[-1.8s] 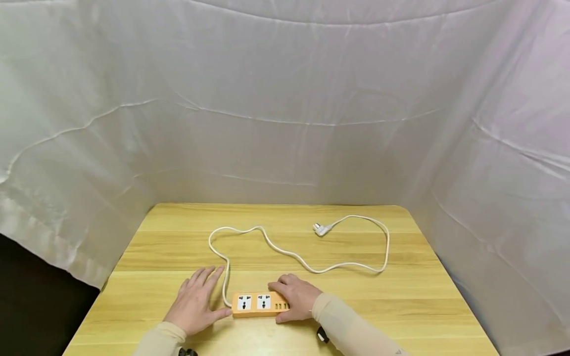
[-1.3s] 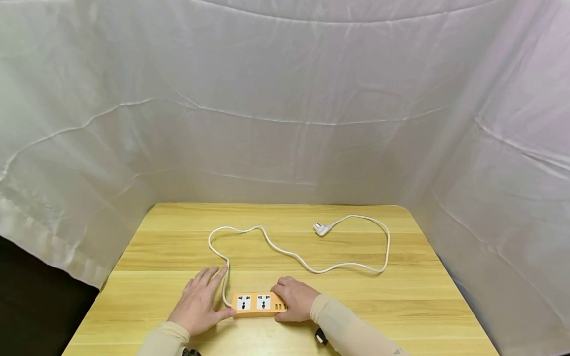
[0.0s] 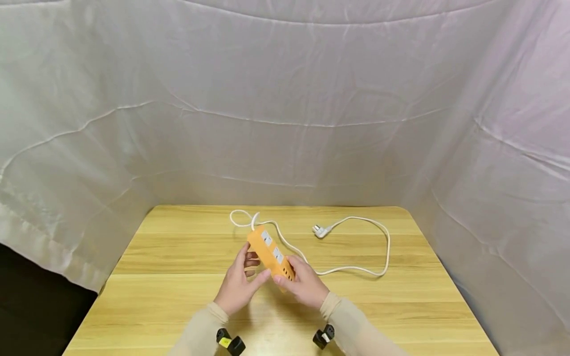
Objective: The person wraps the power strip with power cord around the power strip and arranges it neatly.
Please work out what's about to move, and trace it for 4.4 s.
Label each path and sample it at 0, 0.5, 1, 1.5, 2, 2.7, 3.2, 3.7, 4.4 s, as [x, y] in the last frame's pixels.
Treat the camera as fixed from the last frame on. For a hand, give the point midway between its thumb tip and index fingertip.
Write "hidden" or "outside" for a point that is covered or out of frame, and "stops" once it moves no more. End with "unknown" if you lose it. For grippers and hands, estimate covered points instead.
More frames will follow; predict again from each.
orange power strip with white cord: [271, 255] [274, 246] [269, 246] [257, 250] [268, 259] [256, 250] [257, 249] [264, 247] [264, 246]
left hand: [260, 254] [274, 246] [279, 252] [268, 253] [275, 262] [258, 249] [258, 251] [263, 247] [261, 244]
right hand: [277, 267] [276, 258] [270, 263] [286, 254] [299, 225] [298, 248] [294, 251] [285, 260] [274, 272]

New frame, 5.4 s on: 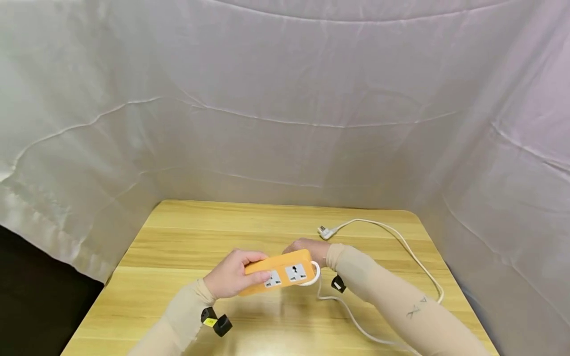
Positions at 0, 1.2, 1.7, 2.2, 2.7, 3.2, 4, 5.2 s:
orange power strip with white cord: [276, 272] [285, 292] [285, 295] [282, 293] [279, 289] [277, 281] [270, 268] [267, 257]
left hand: [275, 272] [285, 294] [285, 296] [284, 294] [278, 289] [277, 280] [270, 264] [265, 255]

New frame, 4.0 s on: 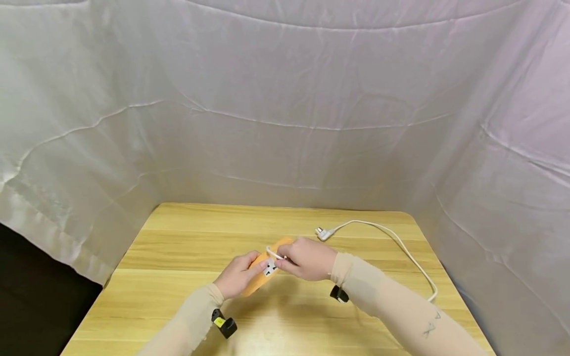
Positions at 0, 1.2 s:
right hand: [281, 265] [276, 280]

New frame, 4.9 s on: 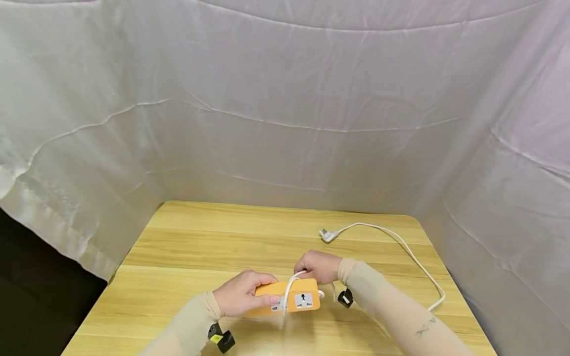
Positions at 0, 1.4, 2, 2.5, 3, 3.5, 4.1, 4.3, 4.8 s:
orange power strip with white cord: [281, 298] [281, 302] [281, 298] [281, 295] [282, 283] [278, 276] [275, 270] [276, 269] [279, 266]
left hand: [283, 297] [283, 299] [283, 295] [282, 292] [282, 278] [281, 270] [278, 265] stops
right hand: [299, 282] [297, 277] [294, 272] [293, 272] [290, 266] [286, 266] [284, 269] [284, 271] [287, 275]

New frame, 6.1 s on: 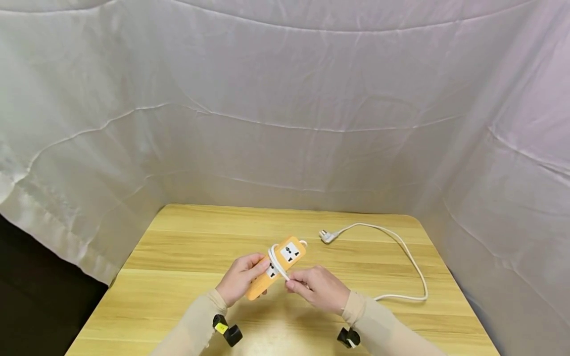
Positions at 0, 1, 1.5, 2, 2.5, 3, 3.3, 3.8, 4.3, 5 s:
orange power strip with white cord: [275, 268] [279, 279] [283, 284] [287, 294] [292, 302] [294, 304] [294, 306] [293, 303] [291, 298] [289, 289]
left hand: [274, 263] [278, 274] [282, 280] [288, 294] [287, 304] [289, 308] [288, 309] [288, 306] [287, 300] [286, 290]
right hand: [288, 288] [299, 292] [298, 286] [306, 291] [302, 285] [301, 281] [300, 279] [301, 277] [300, 273] [297, 269]

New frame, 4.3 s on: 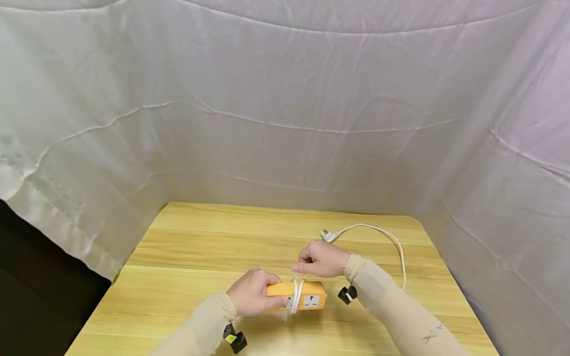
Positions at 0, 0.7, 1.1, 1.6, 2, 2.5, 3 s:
orange power strip with white cord: [293, 296] [291, 287] [287, 276] [283, 270] [285, 269] [284, 268] hidden
left hand: [289, 298] [288, 289] [286, 276] [283, 270] stops
right hand: [302, 272] [300, 267] [296, 264] [295, 273] [295, 282] [295, 289] unknown

